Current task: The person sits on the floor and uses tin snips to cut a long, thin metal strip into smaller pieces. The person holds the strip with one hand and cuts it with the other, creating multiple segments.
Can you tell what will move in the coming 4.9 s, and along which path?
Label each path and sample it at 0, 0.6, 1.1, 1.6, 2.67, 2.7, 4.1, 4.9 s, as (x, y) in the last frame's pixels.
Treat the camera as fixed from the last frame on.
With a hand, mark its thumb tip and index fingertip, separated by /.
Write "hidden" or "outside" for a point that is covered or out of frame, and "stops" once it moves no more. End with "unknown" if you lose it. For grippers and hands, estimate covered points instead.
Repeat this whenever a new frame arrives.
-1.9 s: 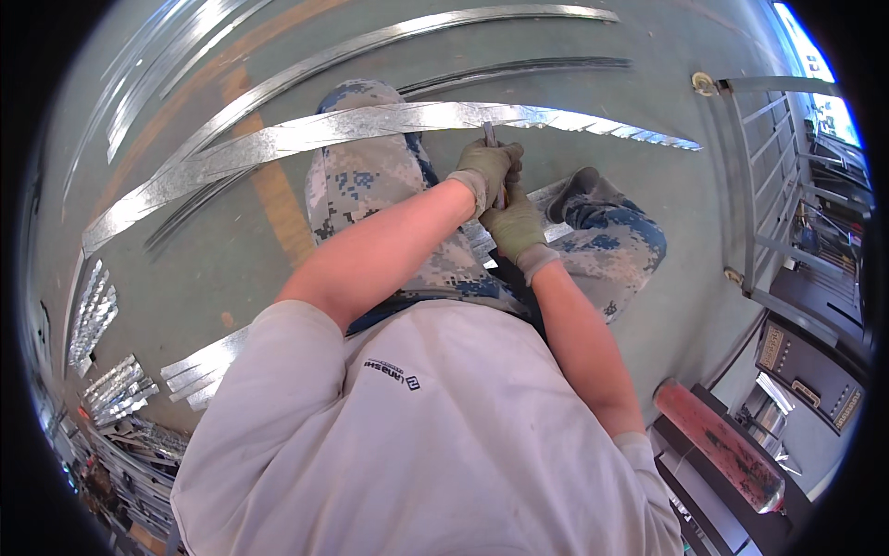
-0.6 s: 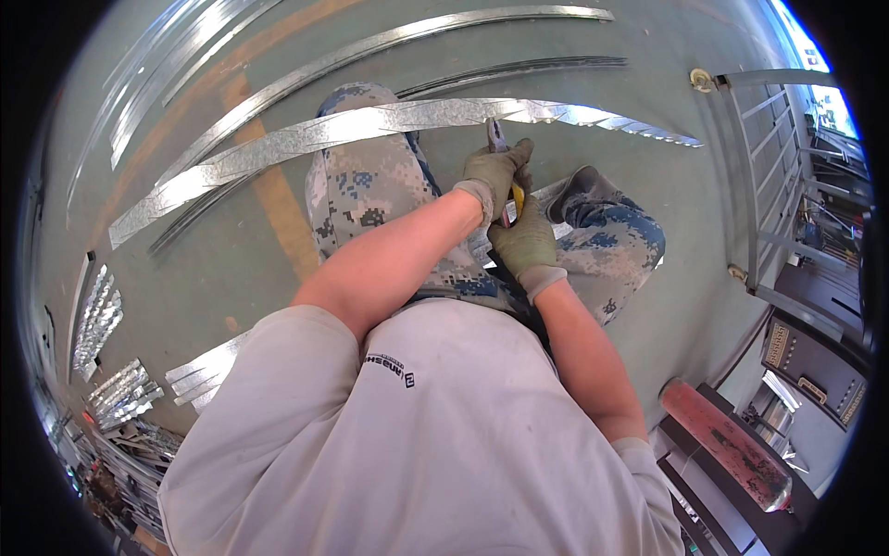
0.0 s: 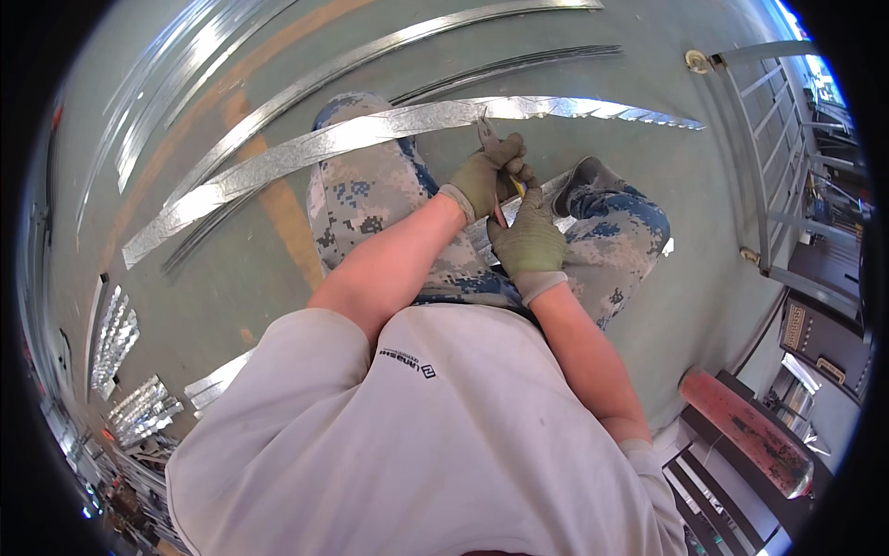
long shiny metal strip with a notched edge: (431, 117) (459, 116) (515, 100) (473, 113) (454, 118) stops
tin snips with red and yellow handles: (499, 168) (491, 172) (535, 157) (532, 159) (487, 181) (486, 181) (509, 177) (511, 177)
left hand: (517, 135)/(517, 148) (442, 119)/(451, 114) (455, 81)/(474, 82) (454, 99)/(469, 98) (452, 100)/(474, 103) (453, 100)/(474, 103) stops
right hand: (495, 220)/(534, 189) (497, 220)/(528, 183) (540, 212)/(574, 172) (540, 205)/(546, 177) (467, 211)/(472, 224) (467, 208)/(472, 224) (499, 188)/(491, 204) (497, 185)/(492, 194)

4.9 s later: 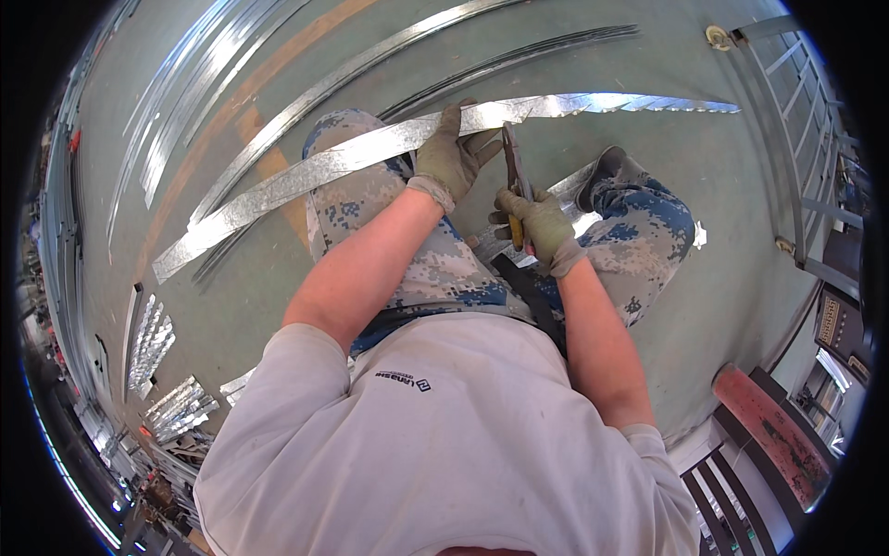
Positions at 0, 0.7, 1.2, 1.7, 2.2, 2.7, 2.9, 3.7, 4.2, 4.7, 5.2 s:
long shiny metal strip with a notched edge: (451, 122) (446, 123) (443, 119) (440, 125) (433, 126) (426, 130) (427, 130) (428, 131) (424, 132) (423, 126) (417, 128)
tin snips with red and yellow handles: (517, 178) (525, 169) (531, 162) (530, 164) (526, 168) (486, 195) (482, 193) (479, 191) (480, 190) (492, 174) (497, 171)
left hand: (454, 106)/(472, 102) (461, 105)/(477, 100) (464, 102)/(477, 100) (447, 107)/(459, 102) (448, 107)/(459, 105) (420, 111)/(438, 112) (421, 114)/(439, 112) (422, 113)/(434, 115) (422, 114)/(436, 114) (429, 107)/(449, 106) (520, 144)/(525, 159)
right hand: (501, 188)/(500, 197) (518, 191)/(527, 191) (531, 188)/(536, 184) (527, 187)/(536, 188) (525, 190)/(534, 190) (470, 216)/(477, 220) (465, 215)/(472, 219) (464, 206)/(467, 221) (464, 209)/(466, 218) (485, 202)/(499, 199) (485, 200)/(495, 184)

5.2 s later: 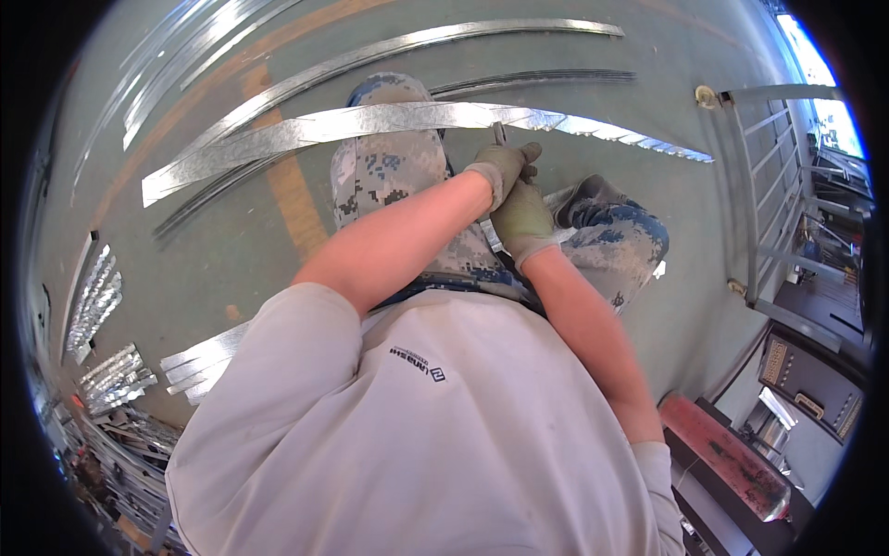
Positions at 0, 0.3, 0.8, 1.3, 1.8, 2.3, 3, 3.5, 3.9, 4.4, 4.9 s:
long shiny metal strip with a notched edge: (444, 114) (441, 121) (430, 120) (417, 125) (410, 119) (439, 121) (453, 117) (447, 119) (454, 120) (462, 100) (453, 109)
tin snips with red and yellow handles: (508, 168) (509, 174) (508, 178) (510, 179) (519, 187) (509, 184) (505, 176) (508, 177) (514, 178) (541, 164) (537, 176)
left hand: (537, 148)/(536, 163) (521, 142)/(527, 161) (522, 138)/(525, 159) (527, 137)/(531, 159) (532, 133)/(539, 157) (519, 143)/(524, 159) (512, 134)/(521, 148) (467, 108)/(491, 122) (466, 110)/(481, 121) (454, 82)/(465, 83) (471, 92)/(483, 95)
right hand: (493, 192)/(501, 182) (492, 195)/(499, 170) (498, 229)/(510, 196) (509, 228)/(537, 189) (534, 201)/(510, 205) (499, 204)/(501, 212) (505, 191)/(496, 209) (513, 188)/(500, 207) (520, 193)/(498, 210) (549, 179)/(529, 194) (541, 193)/(521, 190)

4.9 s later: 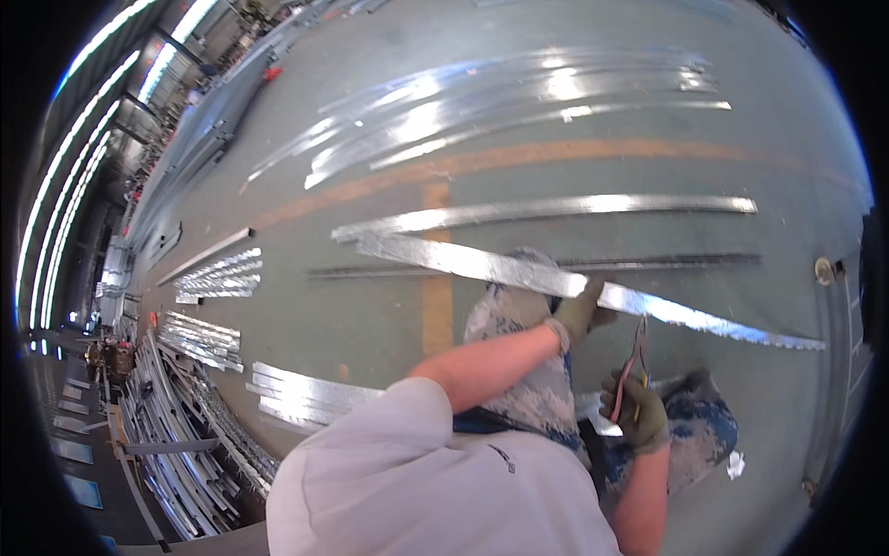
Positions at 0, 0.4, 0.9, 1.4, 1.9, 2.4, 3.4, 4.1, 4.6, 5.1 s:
long shiny metal strip with a notched edge: (583, 289) (581, 288) (601, 290) (607, 293) (610, 293) (611, 294) (610, 292) (601, 292) stops
tin snips with red and yellow handles: (635, 364) (614, 369) (613, 361) (620, 355) (622, 353) (624, 353) (636, 348) (595, 354) (593, 347) (591, 347)
right hand: (633, 380)/(619, 374) (608, 384)/(603, 378) (605, 377)/(601, 375) (608, 370)/(607, 367) (608, 369)/(606, 369) (608, 370)/(607, 363) (627, 372)/(644, 368) (582, 375)/(585, 371) (576, 371)/(581, 369) (575, 371)/(580, 367)

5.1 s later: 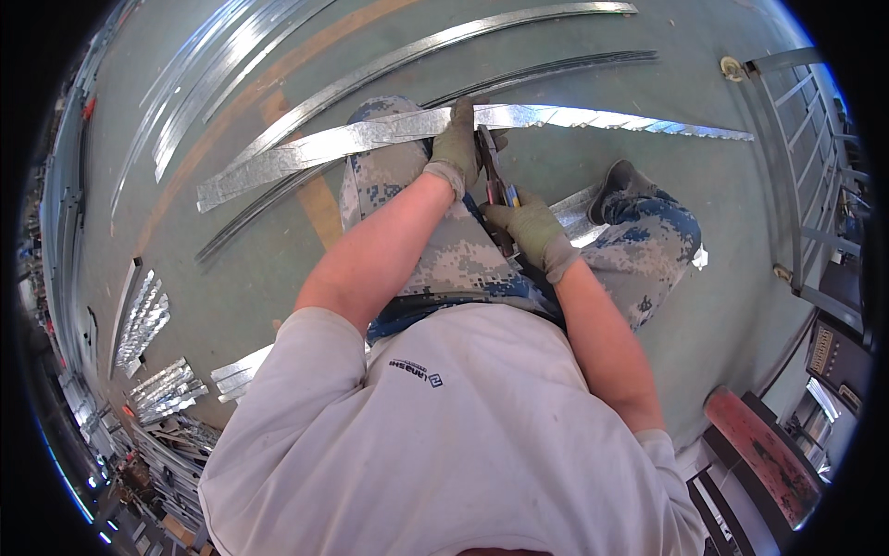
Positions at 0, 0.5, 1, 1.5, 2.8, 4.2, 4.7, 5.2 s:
long shiny metal strip with a notched edge: (475, 117) (474, 117) (473, 114) (474, 115) (474, 115) (487, 114) (503, 105) (492, 104)
tin snips with red and yellow handles: (495, 178) (496, 180) (501, 172) (508, 169) (523, 169) (520, 180) (533, 165) (513, 174)
left hand: (464, 99)/(488, 104) (461, 99)/(487, 102) (470, 98)/(492, 103) (531, 143)/(528, 157) (531, 131)/(538, 154) (443, 101)/(469, 102) (475, 86)/(491, 85) (470, 89)/(489, 86)
right hand: (487, 210)/(491, 204) (488, 208)/(489, 197) (499, 204)/(506, 184) (499, 193)/(519, 169) (516, 223)/(550, 189) (528, 204)/(516, 214) (536, 196)/(515, 188) (512, 212)/(501, 205)

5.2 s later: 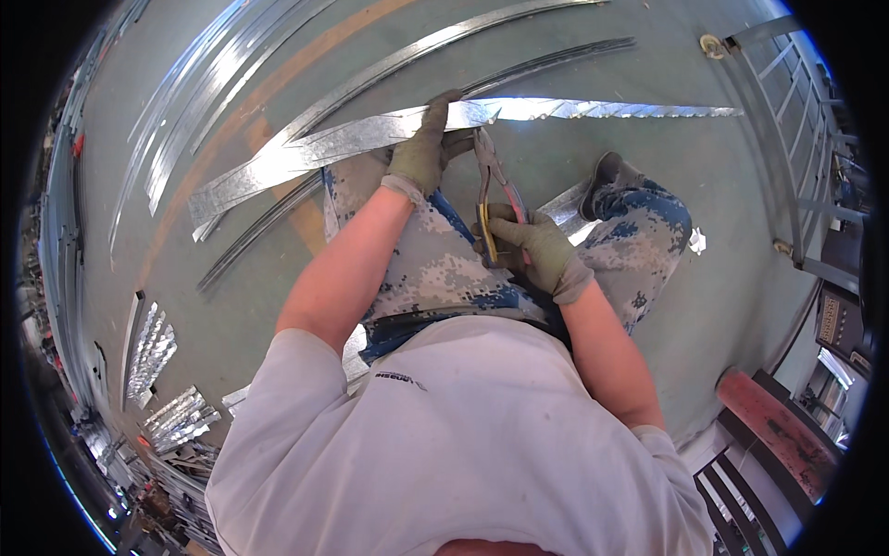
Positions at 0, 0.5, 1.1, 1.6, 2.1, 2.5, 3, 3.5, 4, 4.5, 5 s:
long shiny metal strip with a notched edge: (465, 114) (462, 113) (458, 114) (454, 114) (452, 116) (455, 115) (470, 111) (483, 108) (496, 114) (532, 113) (537, 116)
tin snips with red and yellow handles: (493, 182) (496, 180) (496, 179) (494, 178) (491, 179) (487, 180) (507, 169) (515, 166) (521, 174) (550, 165) (539, 168)
left hand: (441, 101)/(461, 95) (448, 115)/(461, 96) (443, 102)/(463, 97) (444, 102)/(464, 97) (448, 106)/(466, 100) (446, 108)/(460, 102) (457, 107)/(468, 99) (475, 111)/(480, 108) (483, 114)/(489, 118) (452, 113)/(450, 98) (451, 121)/(457, 104)
right hand: (495, 222)/(485, 215) (490, 219)/(489, 211) (489, 216)/(490, 211) (485, 218)/(489, 213) (478, 217)/(477, 209) (472, 225)/(471, 208) (511, 211)/(525, 195) (519, 207)/(534, 191) (524, 209)/(537, 195) (558, 196)/(565, 186) (542, 204)/(552, 190)

